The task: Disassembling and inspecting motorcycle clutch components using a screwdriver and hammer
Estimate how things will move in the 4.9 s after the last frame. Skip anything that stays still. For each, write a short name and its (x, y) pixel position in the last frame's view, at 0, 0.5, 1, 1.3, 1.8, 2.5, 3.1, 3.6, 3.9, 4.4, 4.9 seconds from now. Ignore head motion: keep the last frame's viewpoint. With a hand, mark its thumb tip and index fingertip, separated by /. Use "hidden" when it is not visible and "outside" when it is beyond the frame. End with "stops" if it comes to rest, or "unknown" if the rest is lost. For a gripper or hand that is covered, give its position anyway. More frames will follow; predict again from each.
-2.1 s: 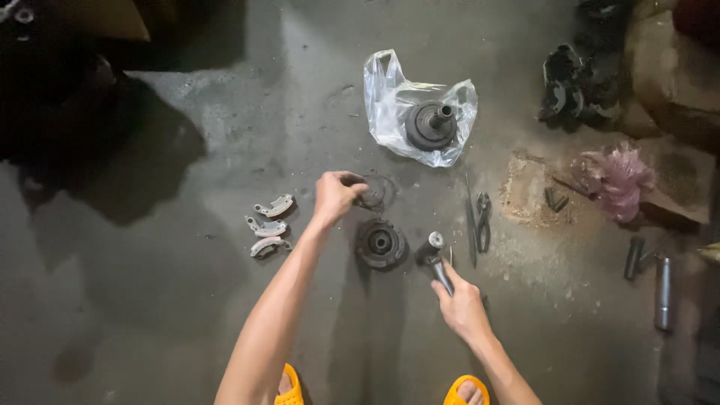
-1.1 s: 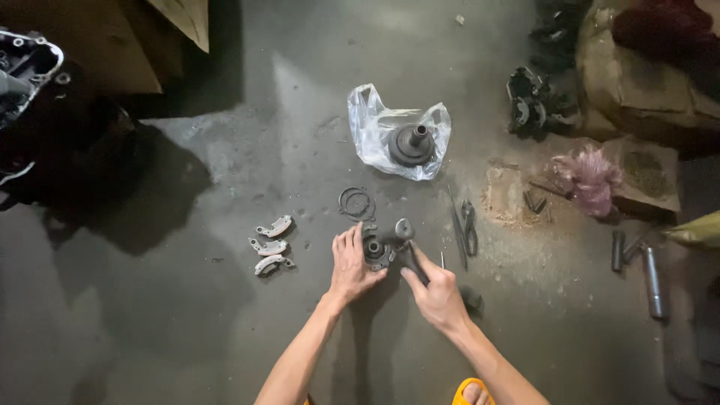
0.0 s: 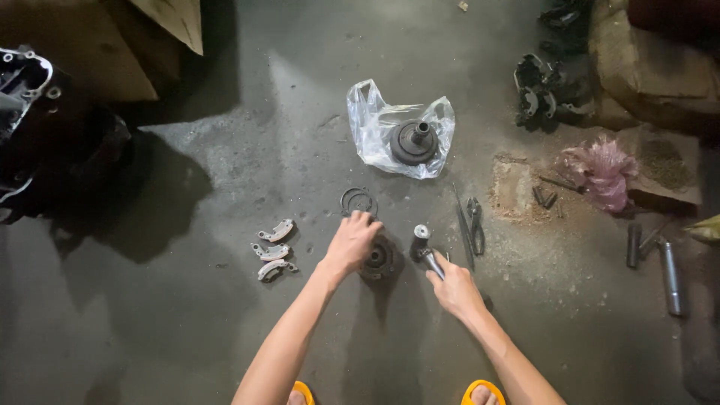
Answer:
metal hammer: (429, 253) (429, 259) (401, 257) (416, 252) (437, 253) (439, 248) (398, 260) (394, 262) (439, 244) (430, 251) (424, 252)
dark three-tab retaining plate: (377, 255) (383, 257) (379, 251) (380, 248) (374, 257) (357, 208) stops
left hand: (371, 236)/(378, 229) (376, 250)/(361, 239) (386, 278)/(369, 220) (384, 276)/(368, 221) (365, 252)/(361, 242) (384, 285)/(360, 231) (391, 281)/(367, 229) (396, 282)/(370, 228) (382, 276)/(371, 223) (387, 273)/(372, 224) (397, 274)/(373, 225)
right hand: (426, 275)/(433, 255) (428, 280)/(435, 260) (399, 273)/(404, 250) (415, 274)/(419, 254) (435, 275)/(442, 258) (435, 270)/(444, 251) (401, 281)/(404, 257) (398, 285)/(399, 263) (427, 279)/(424, 262) (424, 267)/(434, 252) (425, 274)/(428, 248)

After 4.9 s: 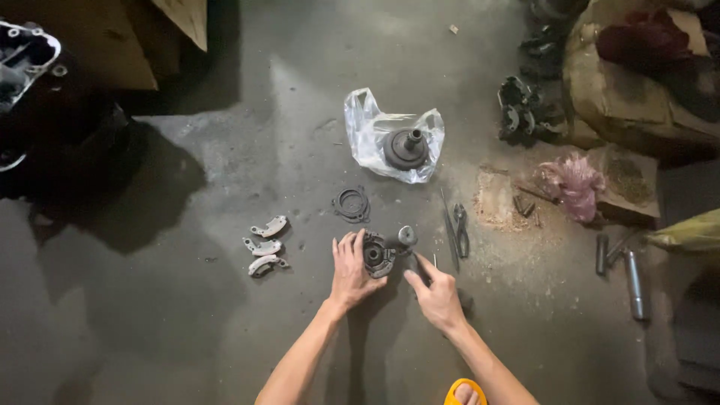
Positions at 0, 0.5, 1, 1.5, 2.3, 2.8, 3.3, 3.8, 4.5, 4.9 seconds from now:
metal hammer: (411, 255) (404, 259) (405, 254) (422, 236) (434, 242) (384, 268) (391, 260) (393, 260) (501, 291) (501, 291)
dark clutch hub plate: (375, 254) (377, 257) (374, 257) (365, 258) (369, 263) (366, 261) (370, 262) (369, 264) (366, 264) (359, 269)
ring of worn dark clutch shoes: (375, 255) (378, 259) (375, 260) (365, 259) (369, 264) (367, 262) (369, 263) (369, 265) (366, 265) (359, 269)
left hand: (385, 280)/(362, 231) (389, 282)/(363, 231) (383, 283)/(359, 233) (377, 260)/(378, 245) (378, 288)/(350, 240) (374, 289)/(352, 238) (379, 288)/(357, 238) (372, 293)/(358, 240) (340, 272)/(331, 270) (352, 285)/(341, 285)
right hand: (411, 276)/(414, 252) (395, 275)/(399, 259) (393, 276)/(397, 259) (423, 254)/(417, 239) (421, 266)/(427, 250) (384, 287)/(387, 262) (389, 279)/(389, 258) (386, 284)/(388, 264) (427, 272)/(432, 264) (368, 265)/(375, 255)

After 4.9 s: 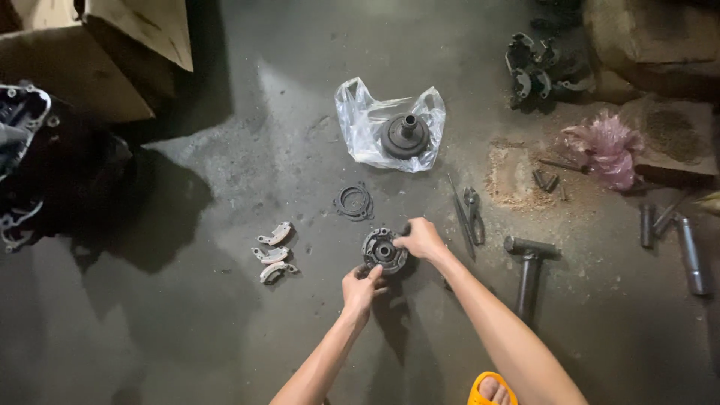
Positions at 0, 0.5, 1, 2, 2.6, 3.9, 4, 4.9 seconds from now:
ring of worn dark clutch shoes: (385, 251) (382, 256) (382, 243) (373, 246) (368, 250) (371, 263) (372, 261) (366, 254)
left hand: (378, 267)/(368, 268) (376, 266)/(365, 269) (374, 259)/(352, 240) (400, 265)/(360, 228) (354, 237)/(361, 238) (387, 287)/(365, 238) (391, 282)/(363, 241) (384, 268)/(357, 242)
right hand: (394, 246)/(401, 236) (402, 261)/(406, 244) (387, 261)/(394, 245) (395, 245)/(397, 247) (387, 266)/(388, 246) (396, 268)/(397, 263) (389, 267)/(390, 257) (390, 276)/(387, 255)

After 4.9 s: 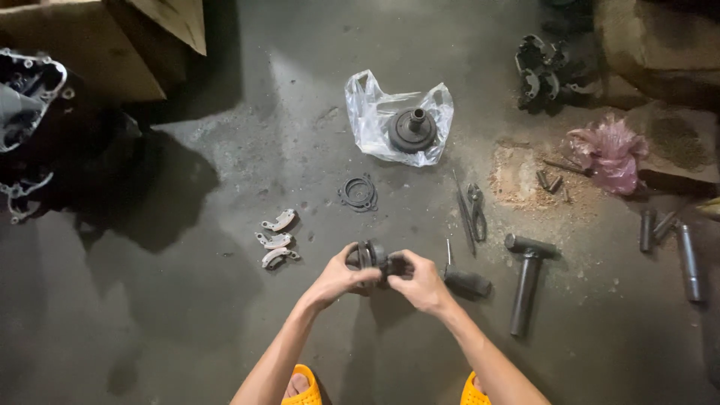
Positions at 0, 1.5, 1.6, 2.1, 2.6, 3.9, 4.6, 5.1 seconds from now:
dark clutch hub plate: (379, 264) (369, 286) (373, 274) (382, 252) (381, 254) (378, 255) (374, 244) (374, 244)
ring of worn dark clutch shoes: (367, 260) (410, 197) stops
silver curved clutch shoe: (279, 255) (279, 255) (279, 255) (279, 255) (279, 255) (279, 255) (280, 273) (380, 269)
left hand: (384, 274)/(358, 248) (352, 247)/(367, 268) (349, 246)/(361, 270) (368, 256)/(367, 245) (374, 260)/(370, 247) (369, 261)/(368, 251) (288, 283)/(278, 287) (380, 278)/(384, 305)
right hand: (390, 282)/(388, 261) (375, 286)/(378, 264) (382, 280)/(390, 263) (394, 269)/(392, 259) (394, 279)/(388, 267) (388, 272)/(391, 266) (394, 274)/(392, 267) (400, 244)/(382, 256)

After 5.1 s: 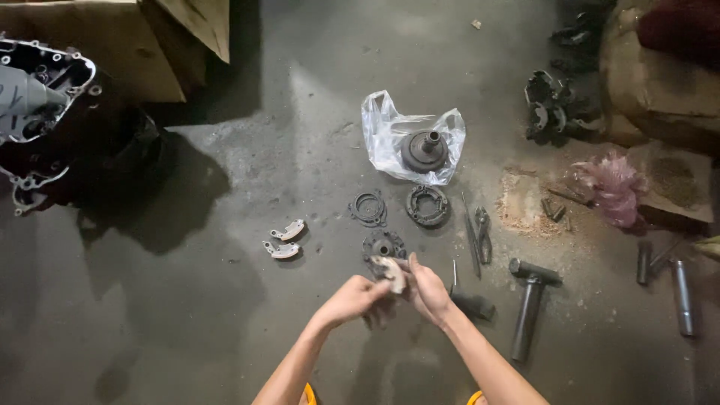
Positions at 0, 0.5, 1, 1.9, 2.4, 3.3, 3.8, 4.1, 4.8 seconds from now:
dark clutch hub plate: (384, 250) (388, 249) (394, 253) (390, 250) (385, 253) (391, 255) (391, 265) stops
silver curved clutch shoe: (390, 273) (418, 264) (412, 272) (400, 278) (395, 282) (371, 268) (356, 259) stops
silver curved clutch shoe: (282, 250) (282, 250) (282, 250) (352, 257) (437, 266) (405, 273) (412, 288) stops
silver curved clutch shoe: (288, 231) (288, 231) (288, 231) (288, 231) (288, 231) (288, 231) (300, 237) (332, 234) (411, 284)
left hand: (388, 283)/(390, 311) (379, 259)/(376, 242) (387, 252)/(388, 245) (362, 269)/(352, 252) (386, 255)/(380, 252) (379, 261)/(390, 249) (308, 252)/(301, 231) (335, 253)/(330, 227) (399, 275)/(399, 269)
right hand: (412, 251)/(391, 261) (410, 272)/(415, 253) (407, 279)/(409, 258) (411, 268)/(403, 268) (430, 269)/(434, 261) (406, 279)/(402, 259) (415, 271)/(418, 259) (419, 271)/(418, 265) (429, 275)/(421, 282)

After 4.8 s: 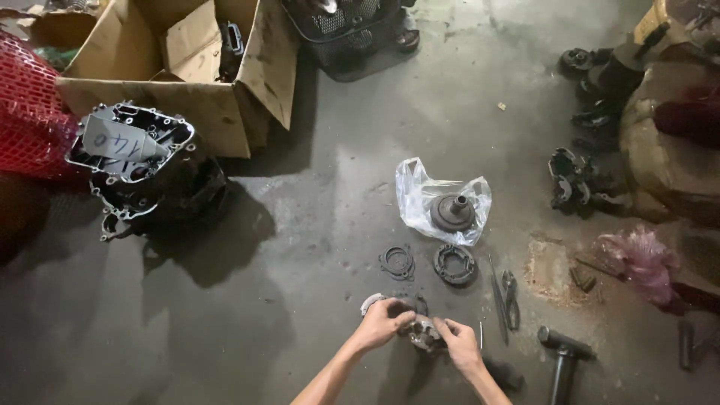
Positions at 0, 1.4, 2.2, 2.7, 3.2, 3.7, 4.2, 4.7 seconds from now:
dark clutch hub plate: (407, 314) (407, 314) (408, 303) (407, 301) (411, 303) (412, 300) (414, 319) (428, 321)
ring of worn dark clutch shoes: (454, 264) (454, 264) (454, 264) (454, 264) (454, 264) (454, 264) (451, 250) (455, 260)
silver curved clutch shoe: (371, 301) (371, 301) (371, 292) (377, 277) (381, 280) (377, 286) (379, 297) hidden
silver curved clutch shoe: (424, 342) (424, 342) (423, 333) (400, 342) (406, 343) (418, 336) (425, 349) (434, 353)
silver curved clutch shoe: (420, 326) (421, 320) (441, 320) (436, 311) (430, 310) (442, 297) (448, 312) (464, 318)
left hand: (408, 317)/(408, 313) (409, 307)/(405, 319) (405, 298)/(404, 295) (399, 308)/(403, 301) (405, 312)/(404, 303) (403, 310)/(399, 303) (401, 324)/(405, 316) (427, 279)/(416, 241)
right hand: (438, 323)/(429, 329) (435, 316)/(427, 316) (449, 314)/(441, 316) (427, 321)/(431, 303) (420, 323)/(421, 303) (466, 264)/(469, 259) (455, 252)/(459, 250) (462, 260)/(462, 249)

